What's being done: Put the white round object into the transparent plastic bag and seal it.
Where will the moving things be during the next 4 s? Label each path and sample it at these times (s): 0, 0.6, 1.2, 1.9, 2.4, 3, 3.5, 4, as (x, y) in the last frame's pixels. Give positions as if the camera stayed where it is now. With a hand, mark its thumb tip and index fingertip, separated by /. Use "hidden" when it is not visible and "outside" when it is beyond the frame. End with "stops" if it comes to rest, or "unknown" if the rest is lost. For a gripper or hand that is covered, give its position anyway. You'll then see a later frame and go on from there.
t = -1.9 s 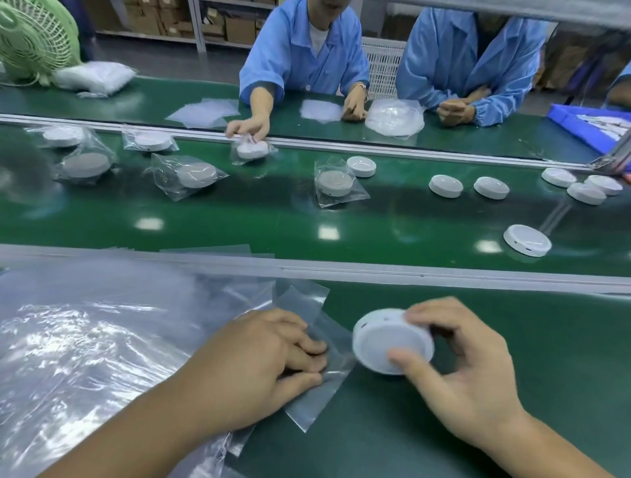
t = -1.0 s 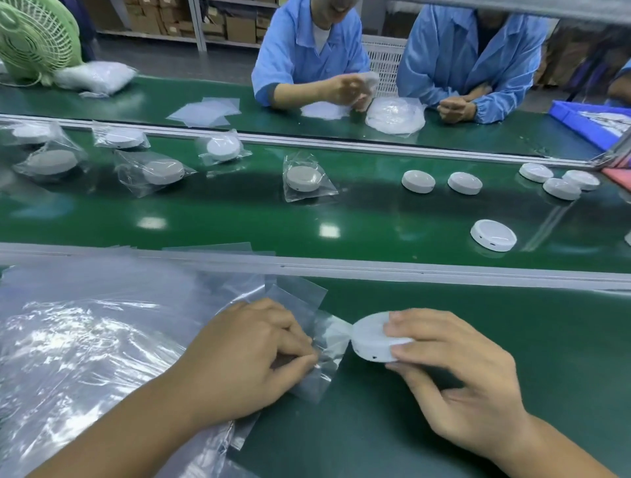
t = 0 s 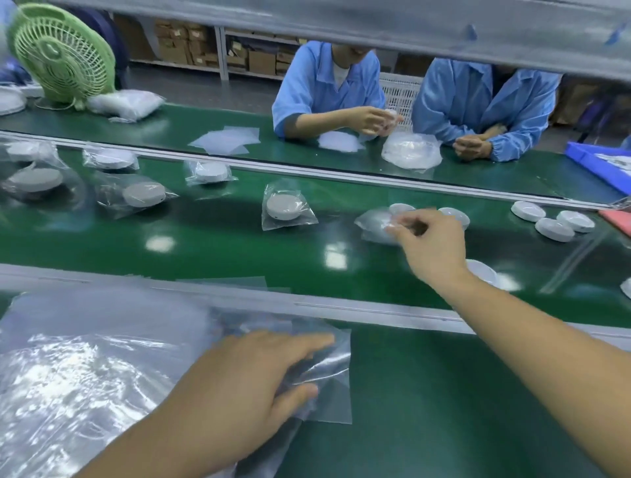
white round disc: (381, 225) (338, 223) stops
white round disc: (480, 273) (463, 273) (355, 429) (394, 226) (360, 236) stops
white round disc: (626, 288) (626, 288) (626, 288) (626, 288) (626, 288) (527, 282) (442, 308) (356, 433)
small transparent plastic bag: (377, 225) (342, 226) stops
small transparent plastic bag: (320, 376) (310, 433) (337, 443) (393, 229) (365, 232) stops
small transparent plastic bag: hidden hidden hidden hidden hidden (339, 459) (325, 433) (354, 425)
pile of transparent plastic bags: (104, 375) (104, 375) (104, 375) (104, 375) (141, 406) (114, 390) stops
left hand: (330, 394)/(349, 336) (328, 424)/(323, 428) (373, 463)/(378, 381) (298, 379)/(289, 310) (248, 361)/(238, 301) outside (343, 413)/(347, 408) (384, 457)/(380, 361)
right hand: (390, 226)/(387, 226) (446, 268)/(457, 270) (364, 418)/(379, 387) (393, 237)/(387, 235) (270, 427)/(252, 381) (515, 292)/(528, 272) (458, 293)/(450, 281) (379, 394)/(371, 382)

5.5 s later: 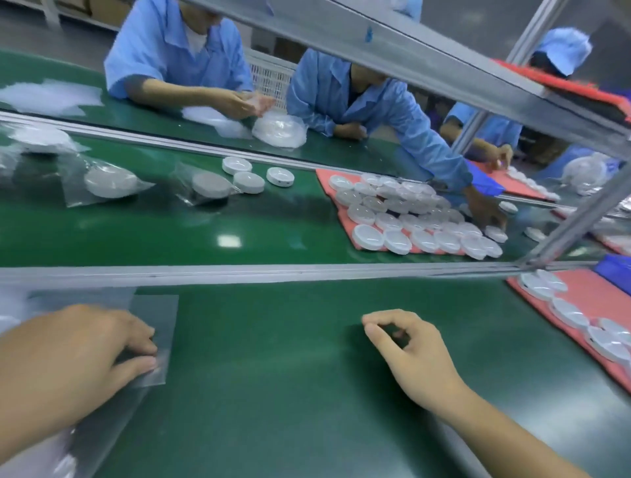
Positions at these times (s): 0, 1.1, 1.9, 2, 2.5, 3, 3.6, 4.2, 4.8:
small transparent plastic bag: (150, 337) (157, 317) (166, 323) (166, 322) (163, 327) (164, 334) (161, 324) (175, 344) (166, 353)
left hand: (144, 374)/(151, 352) (178, 336)/(184, 334) (187, 332)/(191, 332) (188, 331)/(191, 329) (189, 353)/(197, 329) (185, 352)/(194, 340) (183, 335)/(192, 332) (213, 398)/(213, 317) (191, 391)/(192, 328)
right hand: (367, 327)/(361, 321) (229, 306)/(223, 311) (236, 307)/(229, 301) (236, 306)/(229, 302) (225, 317)/(220, 310) (208, 343)/(198, 323) (214, 335)/(207, 302) (221, 316)/(211, 315) (235, 327)/(212, 332)

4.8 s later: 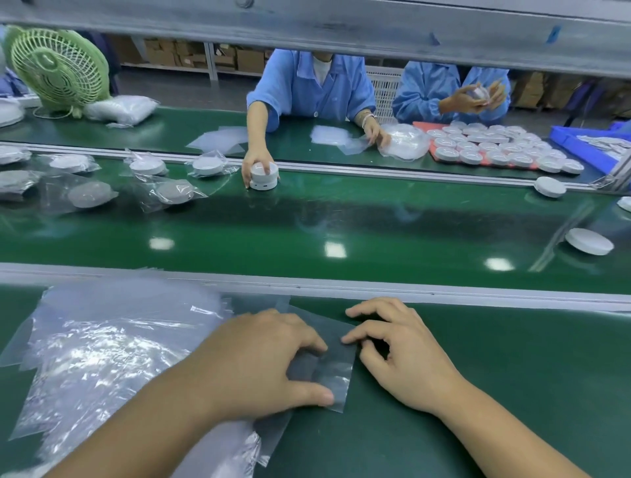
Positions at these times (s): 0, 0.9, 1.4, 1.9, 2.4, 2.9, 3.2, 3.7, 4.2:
white round disc: (589, 241) (589, 241) (589, 241) (589, 241) (589, 241) (589, 241) (463, 224) (364, 284) (368, 325)
small transparent plastic bag: (323, 360) (306, 366) (296, 370) (286, 377) (309, 351) (334, 348) (329, 338) (319, 337) (327, 328)
pile of transparent plastic bags: (128, 370) (128, 370) (143, 380) (153, 387) (138, 353) (144, 351) stops
left hand: (337, 397)/(330, 337) (275, 289)/(261, 284) (233, 241)/(239, 234) (281, 312)/(290, 303) (282, 447)/(313, 319) (337, 405)/(338, 388) (330, 365)/(324, 364) (322, 359)/(318, 365) (330, 324)/(338, 320)
right hand: (364, 341)/(343, 342) (244, 397)/(245, 335) unknown

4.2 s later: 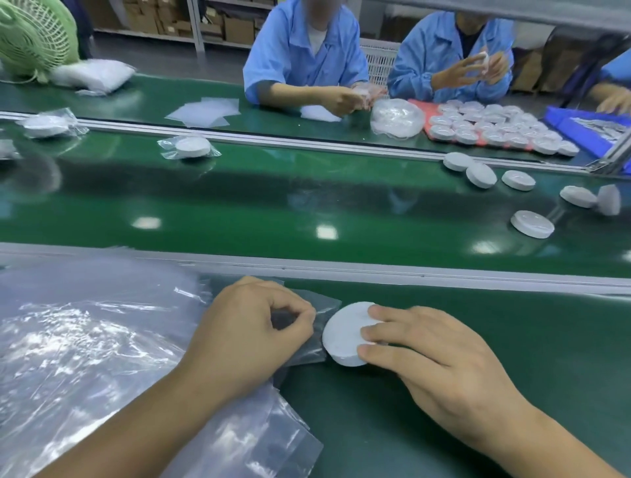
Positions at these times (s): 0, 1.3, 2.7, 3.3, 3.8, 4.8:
white round disc: (353, 334) (406, 330) (218, 171) stops
white round disc: (532, 224) (532, 224) (432, 217) (388, 298) (352, 312) (353, 208)
small transparent plastic bag: (308, 325) (335, 337) (214, 176) stops
small transparent plastic bag: hidden hidden (265, 277) (297, 315) (301, 315) (349, 209)
left hand: (314, 317)/(323, 312) (346, 368)/(343, 370) (323, 352)/(321, 364) (309, 338)/(311, 323) (309, 329)/(303, 330) (278, 326)/(277, 315)
right hand: (394, 338)/(366, 340) (431, 338)/(404, 342) (428, 219)/(429, 206) (394, 306)/(380, 272) (370, 320)/(361, 310) (375, 194)/(376, 205)

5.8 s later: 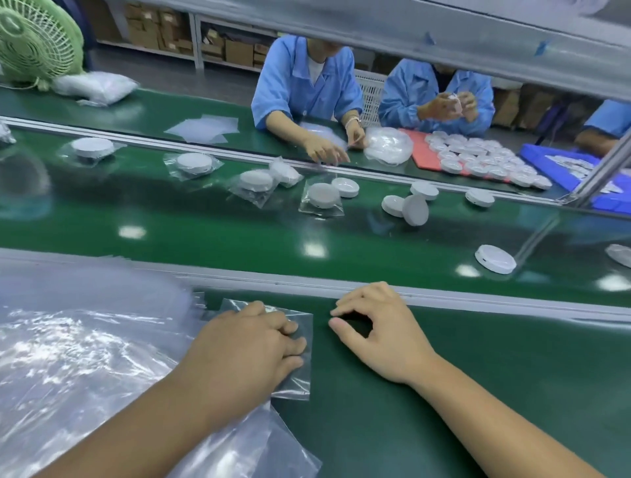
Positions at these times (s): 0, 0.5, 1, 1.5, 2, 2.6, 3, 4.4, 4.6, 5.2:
white round disc: (495, 259) (495, 259) (495, 259) (495, 259) (495, 259) (495, 259) (495, 259) (316, 324) (303, 322) (338, 198)
small transparent plastic bag: (281, 350) hidden hidden hidden hidden hidden hidden (313, 334) (304, 336) (335, 197)

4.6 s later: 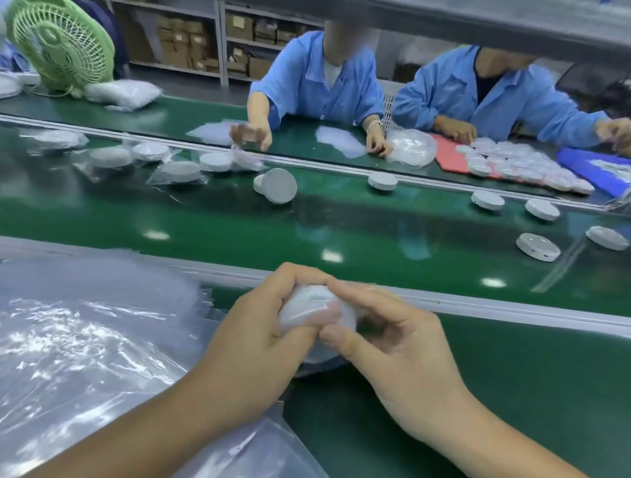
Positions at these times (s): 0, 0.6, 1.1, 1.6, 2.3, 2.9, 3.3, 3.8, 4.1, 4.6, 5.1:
white round disc: (315, 317) (357, 196) (286, 189) stops
white round disc: (537, 246) (537, 246) (537, 246) (537, 246) (537, 246) (430, 230) (380, 319) (351, 315) (336, 310) (371, 197) (357, 195)
small transparent plastic bag: (315, 333) (354, 194) (286, 189) stops
small transparent plastic bag: hidden hidden hidden hidden (237, 427) (313, 367) (316, 342) (343, 335) (338, 322) (369, 198) (357, 197)
pile of transparent plastic bags: (104, 355) (104, 355) (115, 404) (97, 407) (120, 336) stops
left hand: (332, 313)/(334, 288) (302, 315)/(312, 274) (215, 190)/(220, 192) outside/(205, 324) (270, 386)/(274, 379) (326, 362)/(332, 353) (317, 321)/(319, 330) (376, 366)/(372, 293) (316, 285)/(333, 268) (328, 339)/(328, 345) (333, 338)/(331, 349)
right hand: (318, 332)/(325, 293) (350, 205)/(342, 206) outside/(127, 427) outside/(192, 369) (396, 262)/(391, 264) (438, 239)/(438, 239) (399, 327)/(368, 307) (369, 335)/(368, 306) (340, 290)/(337, 292) (391, 193)/(377, 213) (386, 241)/(393, 260)

